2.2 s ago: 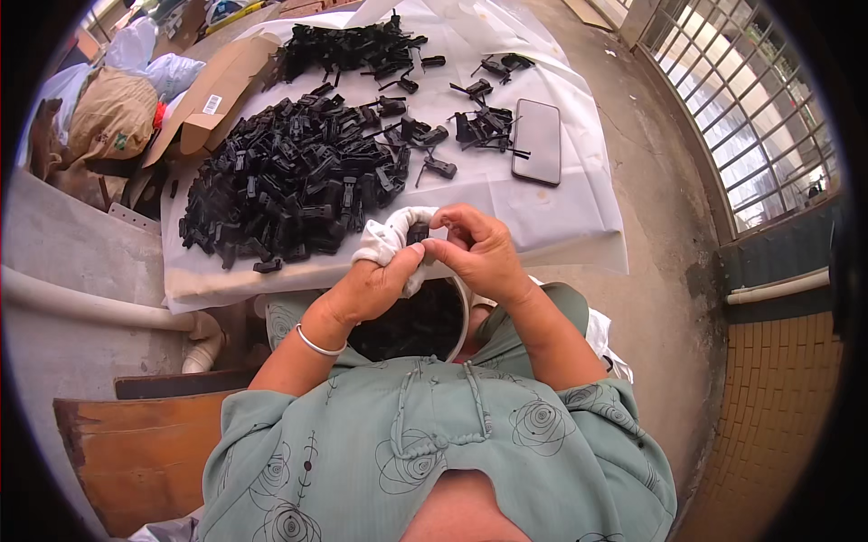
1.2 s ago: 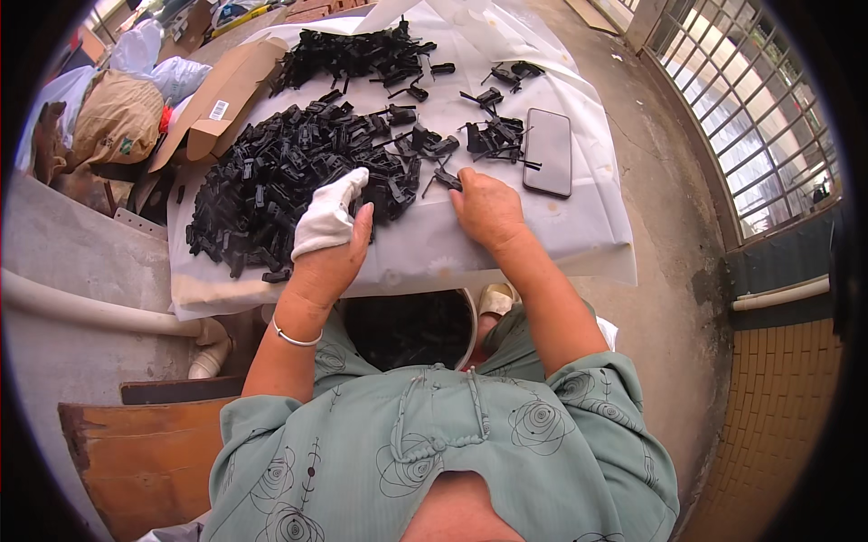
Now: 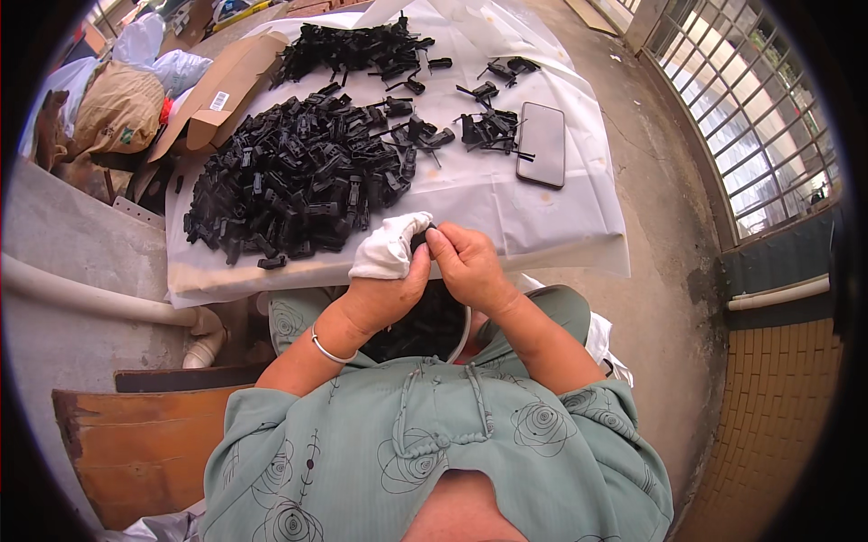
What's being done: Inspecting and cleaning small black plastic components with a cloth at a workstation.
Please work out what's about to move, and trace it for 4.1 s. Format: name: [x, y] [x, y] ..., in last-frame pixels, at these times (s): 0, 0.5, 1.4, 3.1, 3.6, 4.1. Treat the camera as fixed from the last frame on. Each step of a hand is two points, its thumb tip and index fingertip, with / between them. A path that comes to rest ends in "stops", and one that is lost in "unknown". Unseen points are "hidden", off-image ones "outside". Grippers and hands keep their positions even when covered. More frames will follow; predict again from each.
small black plastic part: [420, 238] [394, 222] [398, 228] hidden hidden hidden
left hand: [424, 248]/[425, 222] [401, 226]/[406, 206] [402, 240]/[408, 222] [429, 242]/[425, 215] [431, 257]/[432, 230] [423, 250]/[427, 224]
right hand: [430, 233]/[437, 251] [436, 252]/[435, 243] [406, 229]/[414, 240] [431, 251]/[453, 250] [433, 240]/[447, 253] [423, 240]/[423, 256]

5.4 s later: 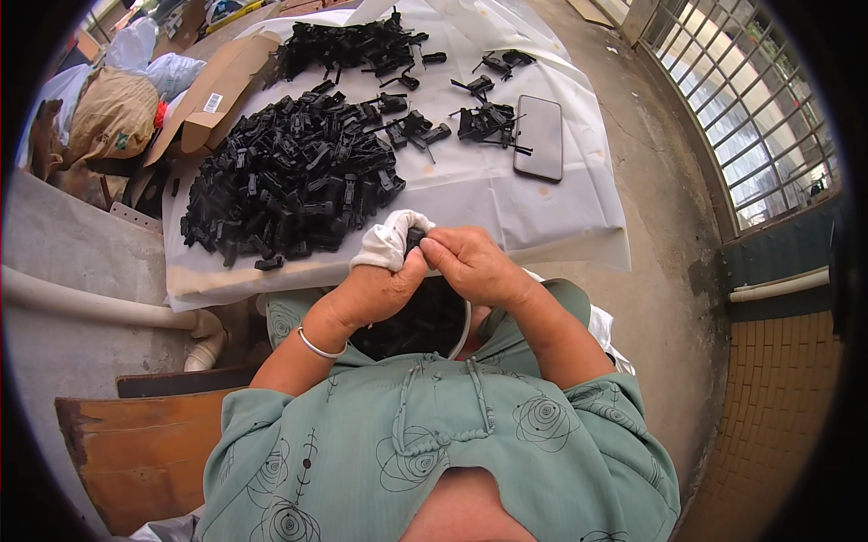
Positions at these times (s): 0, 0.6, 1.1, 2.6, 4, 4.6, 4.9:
bunch of black plastic parts: [486, 125] [481, 126] [448, 171] hidden hidden hidden hidden
small black plastic part: hidden hidden hidden [433, 238] [408, 235] [418, 249] [412, 241]
left hand: [419, 250]/[424, 228] [416, 278]/[422, 249] [411, 218]/[409, 192] [424, 248]/[429, 229] [414, 247]/[417, 219] [423, 260]/[434, 240] [408, 246]/[413, 215]
right hand: [425, 245]/[431, 257] [494, 118]/[506, 117] [456, 178]/[463, 159] [427, 247]/[443, 247] [439, 258]/[440, 245] [432, 256]/[440, 268] [425, 249]/[431, 256]

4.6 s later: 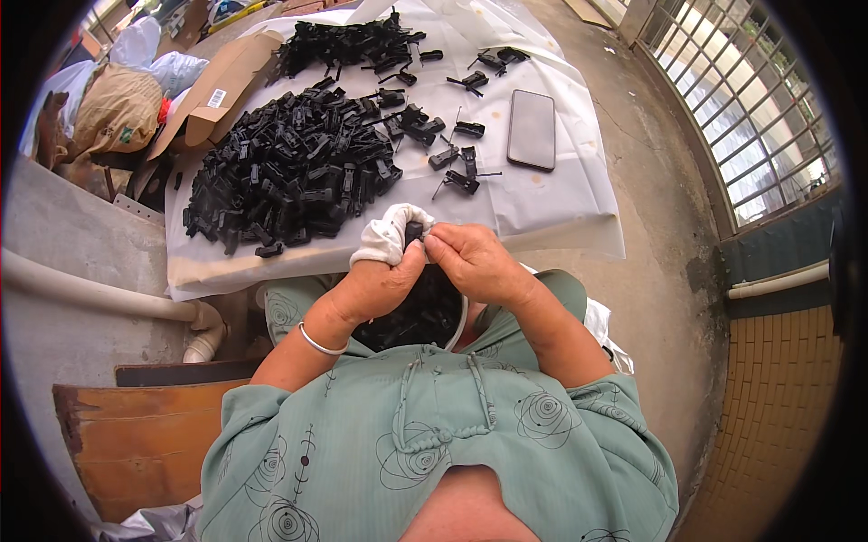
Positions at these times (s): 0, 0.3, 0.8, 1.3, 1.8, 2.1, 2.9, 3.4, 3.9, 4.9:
small black plastic part: [461, 183] [461, 183] [437, 223] [425, 221] [420, 229] [410, 215] [428, 239] [416, 230] hidden hidden
small black plastic part: [469, 160] [469, 160] [469, 160] [469, 160] [469, 160] [469, 160] [469, 160] [469, 160] [462, 168] [423, 228]
left hand: [419, 244]/[429, 225] [405, 230]/[410, 201] [422, 235]/[436, 200] [419, 231]/[425, 211] [423, 237]/[423, 211] [423, 228]/[413, 198] [425, 251]/[443, 236] [417, 244]/[427, 223] [390, 203]/[383, 168] [426, 239]/[428, 215]
right hand: [427, 240]/[435, 252] [421, 234]/[427, 242] [448, 231]/[448, 206] [419, 237]/[434, 229] [428, 229]/[435, 244] [435, 230]/[435, 232] [430, 241]/[438, 223] [422, 235]/[432, 244] [480, 198]/[484, 197] [428, 226]/[437, 241]

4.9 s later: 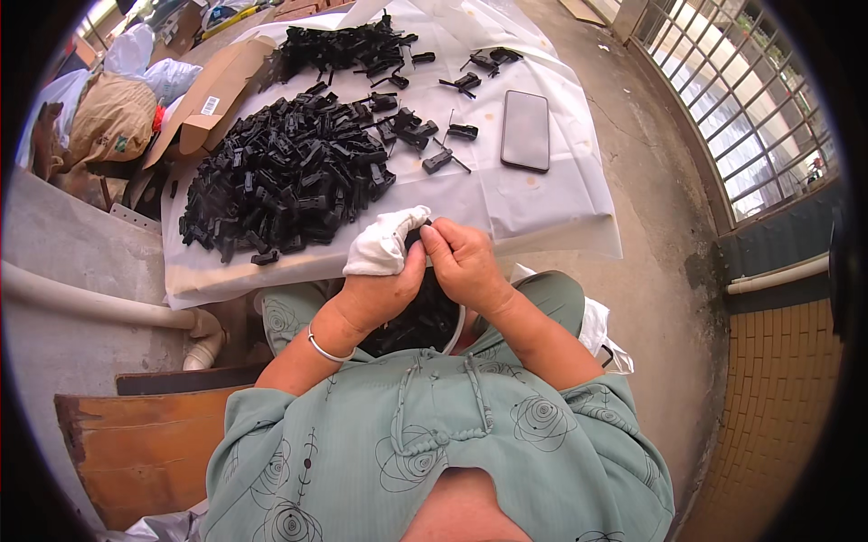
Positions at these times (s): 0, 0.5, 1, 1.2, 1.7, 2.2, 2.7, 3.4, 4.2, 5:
small black plastic part: [416, 234] [411, 234] [389, 217] [414, 235] [406, 231] hidden hidden hidden hidden hidden
small black plastic part: [437, 161] [437, 161] [437, 161] [437, 161] [437, 161] [440, 163] [410, 209] [417, 225] [394, 214] [406, 231]
left hand: [421, 244]/[423, 220] [413, 244]/[414, 219] [397, 224]/[401, 198] [415, 246]/[427, 227] [408, 241]/[418, 224] [339, 177]/[330, 125] [412, 217]/[406, 196] [417, 239]/[416, 213] [395, 218]/[402, 196] [412, 241]/[422, 222]
right hand: [423, 231]/[432, 246] [415, 232]/[421, 250] [432, 241]/[435, 236] [424, 239]/[430, 235] [411, 236]/[420, 247] [461, 171]/[472, 168] [419, 242]/[435, 244] [425, 228]/[437, 243] [428, 245]/[430, 236] [426, 237]/[432, 248]

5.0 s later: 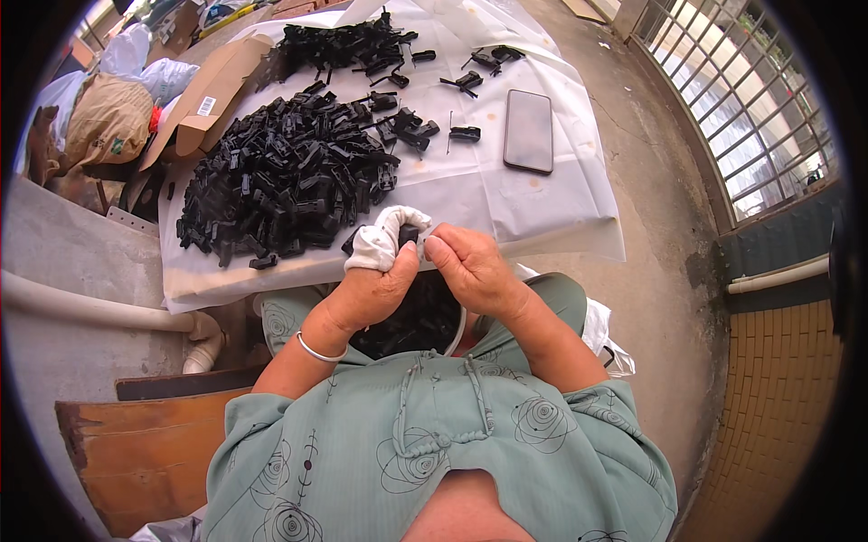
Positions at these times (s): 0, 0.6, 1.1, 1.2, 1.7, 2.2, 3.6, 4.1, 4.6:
small black plastic part: [464, 134] [464, 134] [464, 134] [465, 134] [421, 210] [412, 227] [368, 221] [383, 240] [371, 215]
left hand: [414, 245]/[424, 225] [419, 261]/[429, 233] [405, 253]/[412, 223] [408, 240]/[412, 212] [417, 230]/[430, 189] [416, 232]/[423, 217] [386, 227]/[389, 197] [399, 251]/[410, 224] [386, 233]/[393, 208]
right hand: [428, 241]/[434, 252] [421, 252]/[434, 265] [463, 179]/[473, 173] [471, 154]/[479, 146] [441, 222]/[441, 200] [416, 240]/[428, 224] [420, 253]/[419, 244] [415, 243]/[422, 246] [391, 221]/[402, 235]

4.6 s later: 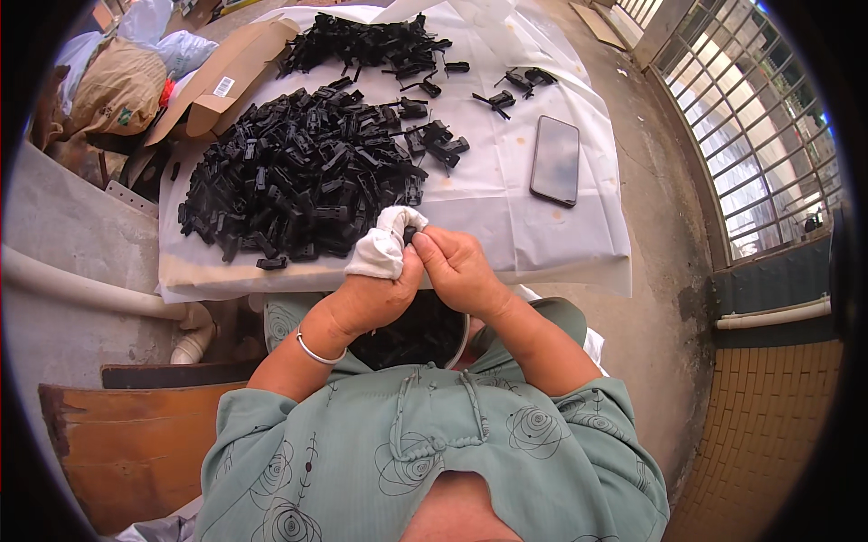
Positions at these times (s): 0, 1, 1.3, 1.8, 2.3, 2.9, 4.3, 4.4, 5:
bunch of black plastic parts: [438, 144] [447, 201] [462, 205] [494, 212] stops
small black plastic part: hidden hidden [432, 210] [419, 249] [434, 274] [428, 266] [416, 246] [417, 247] [434, 275]
left hand: [412, 250]/[421, 225] [425, 249]/[430, 228] [418, 226]/[425, 209] [430, 251]/[425, 225] [434, 273]/[422, 250] [437, 280]/[421, 254] [428, 261]/[431, 231] [427, 260]/[431, 229] [440, 289]/[451, 267]
right hand: [418, 238]/[426, 253] [463, 186]/[470, 185] [455, 208]/[462, 200] [444, 257]/[451, 255] [435, 323]/[443, 311] [436, 317]/[436, 312] [456, 287]/[458, 277] [460, 285]/[462, 273] [448, 282]/[456, 292]

